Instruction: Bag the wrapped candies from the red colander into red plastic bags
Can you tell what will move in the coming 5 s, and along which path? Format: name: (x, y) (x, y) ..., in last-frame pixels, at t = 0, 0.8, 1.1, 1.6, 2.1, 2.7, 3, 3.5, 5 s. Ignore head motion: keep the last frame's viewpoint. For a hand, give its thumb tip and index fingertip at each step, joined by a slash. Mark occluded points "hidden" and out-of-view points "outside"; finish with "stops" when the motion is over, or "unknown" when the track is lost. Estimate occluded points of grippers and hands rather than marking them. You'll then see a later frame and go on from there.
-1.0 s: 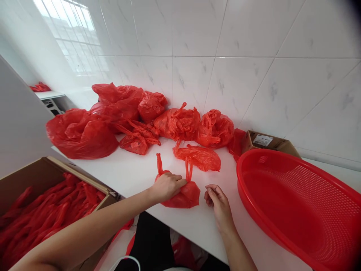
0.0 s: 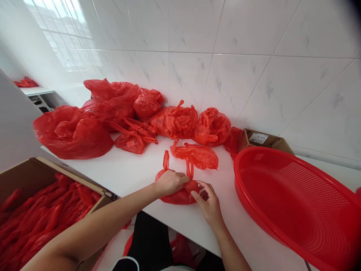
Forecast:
knotted red plastic bag of candies: (179, 191) (180, 190) (180, 190) (178, 190) (127, 151) (127, 150) (130, 147) (136, 142) (135, 141)
red plastic bag: (199, 156) (199, 156) (199, 156) (199, 156) (199, 156) (199, 156) (199, 156) (199, 156) (181, 169)
left hand: (183, 182)/(183, 184) (186, 183)/(188, 183) (187, 183)/(188, 184) (183, 182)/(184, 183) (133, 148)/(136, 143) (119, 144)/(134, 131) (133, 141)/(135, 136) (141, 135)/(142, 130) unknown
right hand: (194, 191)/(195, 184) (197, 188)/(199, 193) (197, 188)/(198, 193) (197, 188)/(198, 193) (194, 191)/(195, 196) (193, 190)/(195, 196) (193, 190)/(195, 197) (193, 190)/(195, 196) (230, 176)/(223, 185)

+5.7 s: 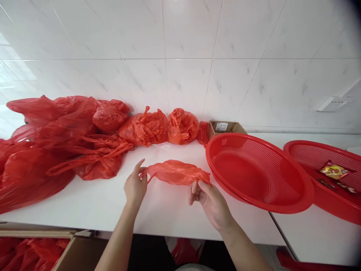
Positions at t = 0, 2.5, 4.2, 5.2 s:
red plastic bag: (176, 172) (230, 240) (179, 203) (184, 197)
red plastic colander: (327, 177) (226, 169) (244, 166) (244, 166)
dark red candy with white label: (326, 184) (326, 184) (182, 180) (184, 202)
yellow and red wrapped candy: (335, 171) (335, 171) (335, 171) (214, 149)
left hand: (148, 173)/(148, 161) (206, 222)/(213, 203) (160, 193)/(153, 182) (162, 202)/(158, 185)
right hand: (200, 180)/(194, 194) (266, 206)/(242, 201) (188, 178)/(185, 183) (213, 159)/(206, 152)

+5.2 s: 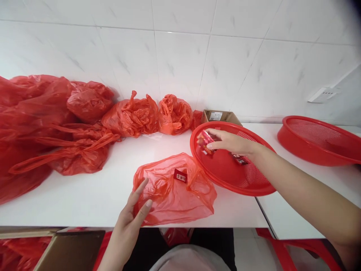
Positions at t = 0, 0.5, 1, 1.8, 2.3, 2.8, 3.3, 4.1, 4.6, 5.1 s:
red plastic bag: (174, 192) hidden hidden (167, 198) (169, 197) (167, 198) (152, 191) (144, 214) (153, 199) (172, 197)
yellow and red wrapped candy: (206, 141) (173, 181) (173, 181) (173, 181) (173, 181) (173, 181) (173, 181) hidden hidden hidden
red and white wrapped candy: (237, 157) (235, 156) (234, 156) (172, 187) (163, 191) (163, 191) (163, 191) hidden hidden hidden
small dark red wrapped candy: (243, 161) hidden hidden hidden (226, 175) (182, 187) (180, 193) hidden hidden hidden
right hand: (206, 151)/(198, 143) (193, 159)/(183, 150) (238, 165)/(234, 160) (173, 180)/(170, 179) (225, 178)/(225, 178) (193, 182)/(186, 179) (202, 165)/(199, 167) (135, 151)/(134, 148) (165, 183)/(163, 177) (158, 161)/(151, 153)

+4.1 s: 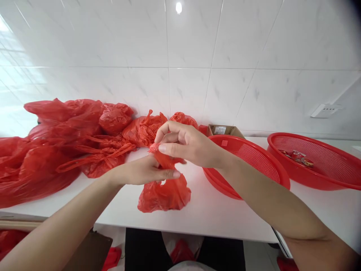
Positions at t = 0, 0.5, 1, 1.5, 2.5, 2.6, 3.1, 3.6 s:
red plastic bag: (165, 190) (168, 187) (181, 193) (154, 207) (164, 182) (164, 182) (164, 182) (159, 186)
left hand: (179, 171)/(179, 172) (173, 157)/(172, 171) (156, 170)/(168, 168) (130, 191)/(138, 194) (147, 175)/(149, 178) (148, 176)/(150, 178) (149, 178)/(148, 180) (133, 185)/(133, 190)
right hand: (163, 147)/(162, 145) (177, 175)/(176, 170) (171, 163)/(165, 157) (182, 180)/(181, 192) (176, 169)/(177, 170) (176, 170)/(177, 170) (175, 170)/(181, 173) (181, 166)/(185, 173)

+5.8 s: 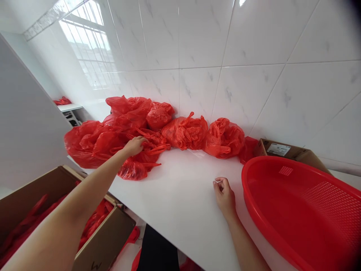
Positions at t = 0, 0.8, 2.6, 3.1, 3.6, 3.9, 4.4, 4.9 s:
red plastic colander: hidden hidden outside hidden outside (258, 195) (323, 216) (357, 239)
red plastic colander: (305, 215) (305, 215) (305, 215) (360, 231) outside hidden hidden hidden
right hand: (214, 182)/(216, 183) (214, 181)/(215, 183) outside unknown

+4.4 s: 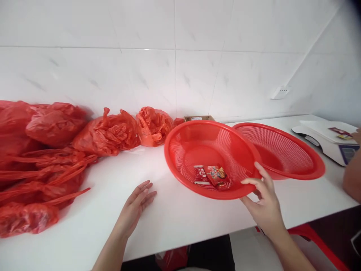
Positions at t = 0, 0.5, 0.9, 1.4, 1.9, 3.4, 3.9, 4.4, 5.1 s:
red plastic bag: hidden hidden hidden hidden (151, 121) (144, 223) (147, 211) (146, 212) (158, 206)
red plastic colander: (213, 159) (225, 162) stops
left hand: (148, 188)/(150, 182) (149, 174)/(152, 173) (152, 174)/(155, 171) (158, 161)/(162, 151) (158, 151)/(161, 142) unknown

